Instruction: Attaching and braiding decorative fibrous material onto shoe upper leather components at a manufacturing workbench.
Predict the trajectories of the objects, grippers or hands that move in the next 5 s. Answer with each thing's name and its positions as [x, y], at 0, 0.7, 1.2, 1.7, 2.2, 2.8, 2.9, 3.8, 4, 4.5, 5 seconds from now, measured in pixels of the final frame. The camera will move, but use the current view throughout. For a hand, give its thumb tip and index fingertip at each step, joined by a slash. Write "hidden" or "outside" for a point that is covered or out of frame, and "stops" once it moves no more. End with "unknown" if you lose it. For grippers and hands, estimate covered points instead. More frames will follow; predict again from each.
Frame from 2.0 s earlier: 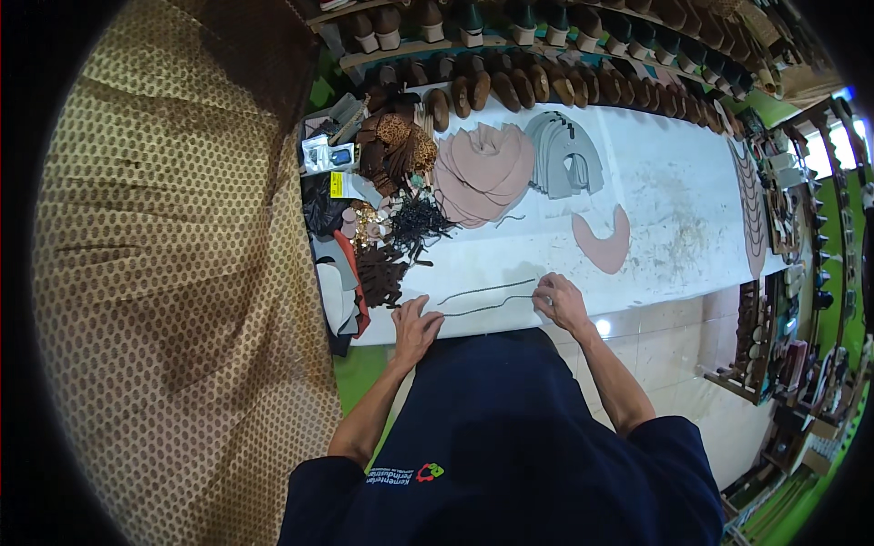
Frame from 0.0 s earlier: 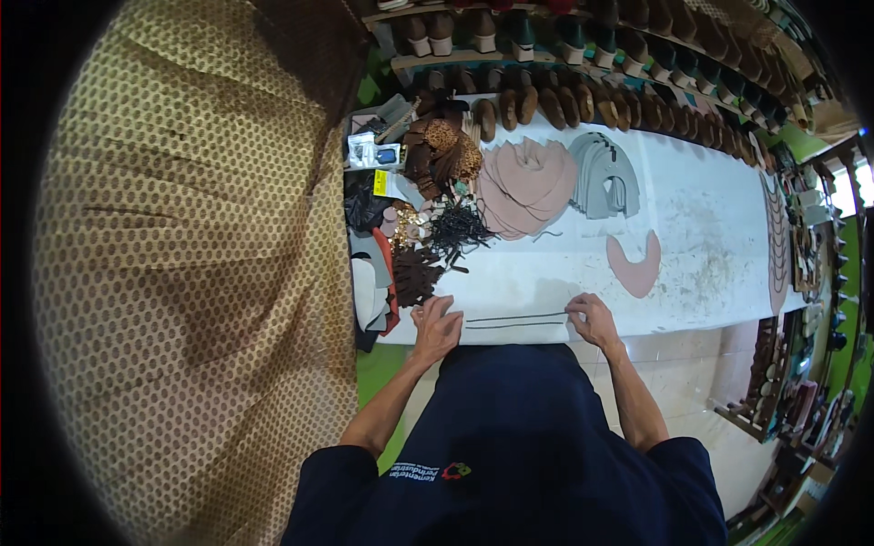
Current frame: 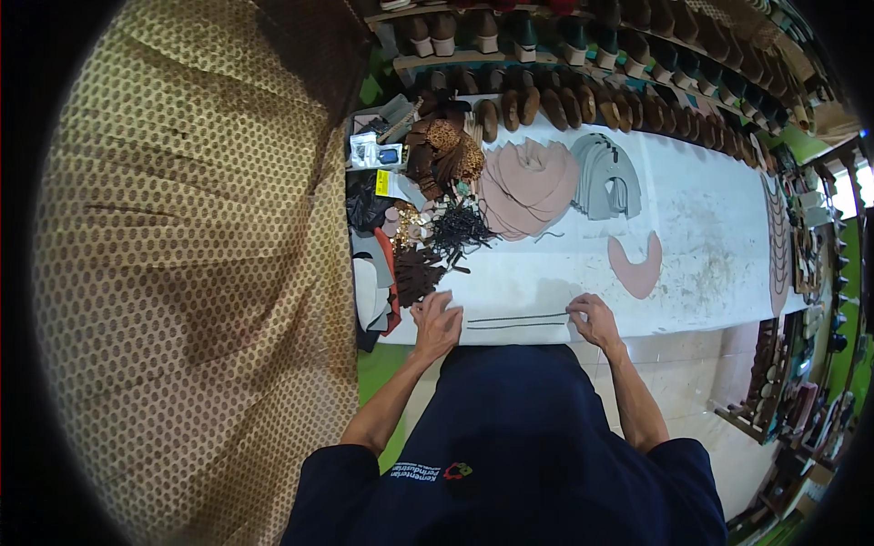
thin dark strip: hidden hidden [467, 223] [467, 212] [512, 293] [513, 292] [513, 292] [516, 307] stops
left hand: [460, 315]/[460, 307] [446, 231]/[448, 216] [450, 206]/[445, 201] [461, 212]/[459, 208] [478, 297]/[478, 288] [468, 302]/[465, 292] [468, 300]/[465, 293] [467, 303]/[465, 299] [473, 265]/[467, 261] [459, 224]/[452, 224] [459, 196]/[456, 194]
right hand: [573, 312]/[571, 309] [539, 272]/[536, 266] [514, 250]/[512, 243] [479, 214]/[476, 209] [547, 290]/[549, 288] [563, 292]/[562, 286] [562, 292]/[562, 287] [570, 297]/[568, 293] [564, 284]/[563, 279] [548, 281]/[547, 276] [490, 204]/[489, 191]

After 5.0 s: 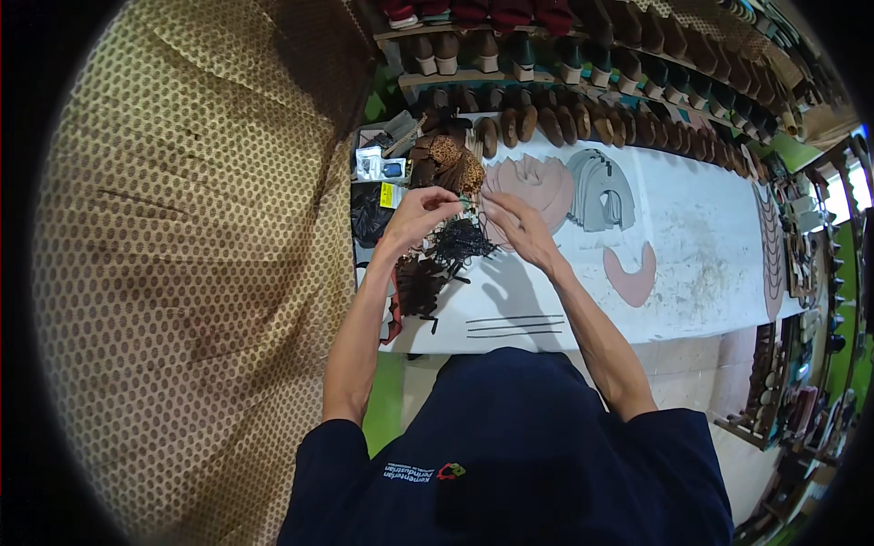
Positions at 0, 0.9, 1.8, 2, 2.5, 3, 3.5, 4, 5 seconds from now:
thin gray strip: [468, 203] [514, 293] [527, 272] [538, 260] stops
thin dark strip: hidden hidden hidden hidden hidden [493, 227] [467, 203] [473, 215] [511, 308]
left hand: [460, 207]/[458, 205] [486, 299]/[484, 292] [490, 283]/[488, 278] [500, 265]/[498, 260] [480, 224]/[470, 221] [482, 215]/[477, 215] [467, 205]/[465, 203] [451, 243]/[451, 227] [477, 315]/[476, 311]
right hand: [490, 214]/[489, 202] [539, 289]/[541, 288] [565, 267]/[565, 266] [574, 253]/[573, 251] [566, 263]/[566, 256] [527, 225]/[523, 215] [472, 200]/[470, 194] [479, 197]/[475, 197] [546, 303]/[548, 300]

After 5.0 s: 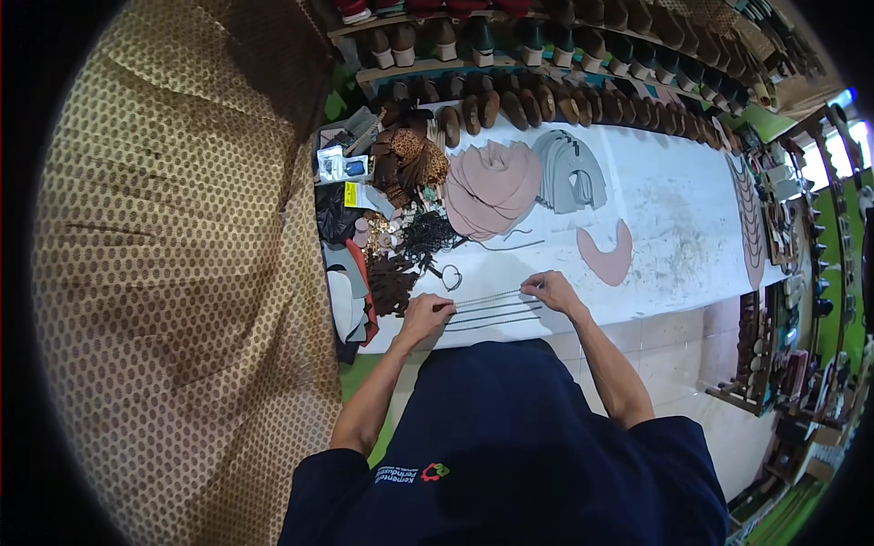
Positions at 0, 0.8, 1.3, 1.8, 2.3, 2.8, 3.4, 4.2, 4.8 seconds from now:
thin dark strip: [452, 277] [452, 277] [450, 277] [466, 241] [483, 294] [486, 298] stops
left hand: [454, 308]/[452, 303] [449, 311]/[449, 302] [448, 279]/[448, 274] [469, 244]/[471, 241] [457, 301]/[456, 295] [449, 306]/[448, 301] stops
right hand: [523, 290]/[525, 287] [535, 289]/[537, 286] [512, 269]/[513, 266] [479, 238]/[475, 232] [513, 287]/[513, 285] [525, 292]/[527, 289] [533, 291]/[539, 288] [539, 290]/[538, 284] [530, 281]/[529, 278]

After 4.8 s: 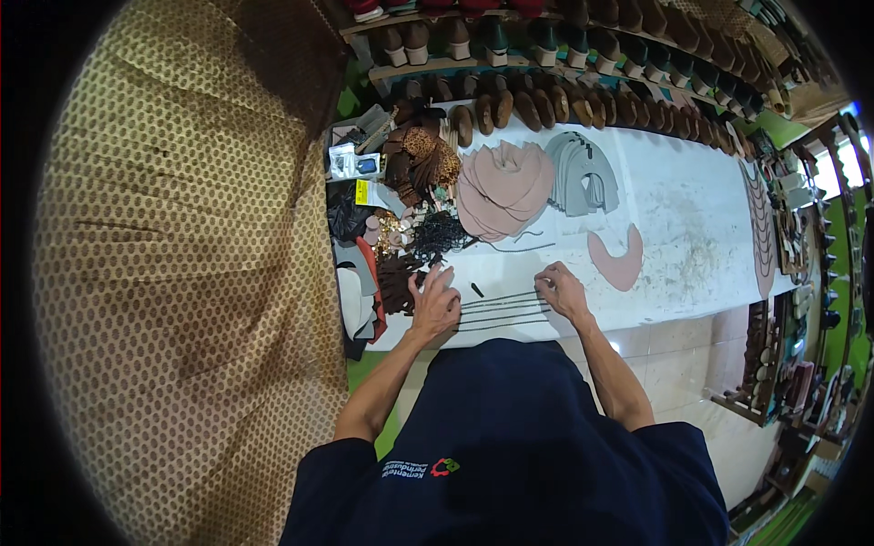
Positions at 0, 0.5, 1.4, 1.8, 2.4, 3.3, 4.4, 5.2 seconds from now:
left hand: [453, 303]/[454, 300] [459, 302]/[460, 294] [455, 305]/[447, 307] [444, 306]/[445, 303] [458, 286]/[456, 286] [430, 271]/[427, 270] [440, 271]/[437, 269] [380, 282]/[378, 282]
right hand: [538, 283]/[538, 280] [538, 284]/[537, 280] [542, 289]/[550, 273] [545, 287]/[550, 270] [536, 274]/[539, 261] [479, 248]/[478, 244] [480, 292]/[482, 285] [419, 260]/[419, 251]

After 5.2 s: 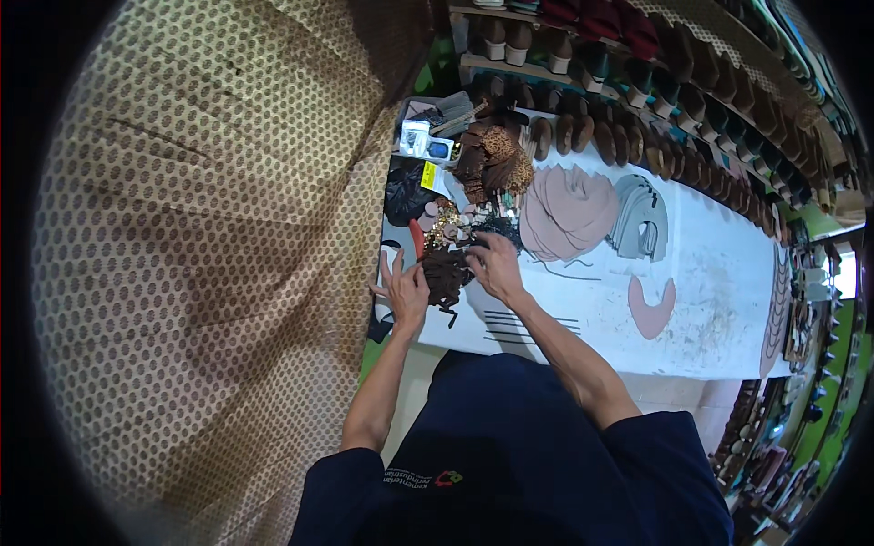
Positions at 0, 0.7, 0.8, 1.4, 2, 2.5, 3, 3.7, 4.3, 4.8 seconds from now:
thin gray strip: hidden [492, 221] [490, 219] [545, 259] stops
thin dark strip: hidden hidden hidden hidden [482, 222] [505, 204] [536, 281] [530, 302] stops
left hand: [424, 270]/[421, 269] [479, 237]/[477, 208] [480, 235]/[479, 201] [466, 234]/[466, 222] [482, 224]/[477, 218] [504, 210]/[497, 206] [510, 283]/[506, 277] [484, 298]/[484, 290] [486, 301]/[485, 297] [483, 304]/[482, 299]
right hand: [472, 259]/[473, 251] [499, 224]/[502, 218] [496, 222]/[499, 216] [559, 256]/[558, 249] [572, 252]/[575, 248] [511, 207]/[508, 203] [559, 287]/[559, 283] [573, 318]/[574, 314] [577, 313]/[580, 309] [577, 316]/[584, 307]

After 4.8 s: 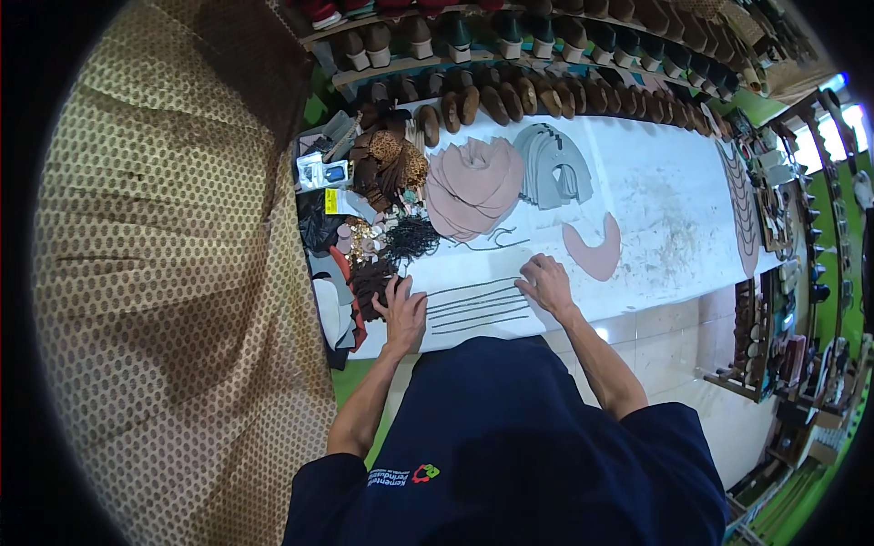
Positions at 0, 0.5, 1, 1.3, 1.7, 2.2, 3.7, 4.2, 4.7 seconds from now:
thin dark strip: hidden hidden hidden hidden hidden [414, 225] [473, 277] stops
left hand: [425, 301]/[424, 297] [425, 302]/[423, 298] [425, 306]/[424, 302] [417, 279]/[410, 279] [408, 240]/[398, 240] [408, 220]/[398, 214] [430, 300]/[426, 294] stops
right hand: [520, 282]/[525, 271] [521, 281]/[521, 276] [529, 281]/[530, 278] [529, 276]/[534, 272] [522, 269]/[525, 265] [446, 222]/[446, 205] [525, 276]/[529, 272] [526, 282]/[529, 278] [525, 280]/[526, 278]

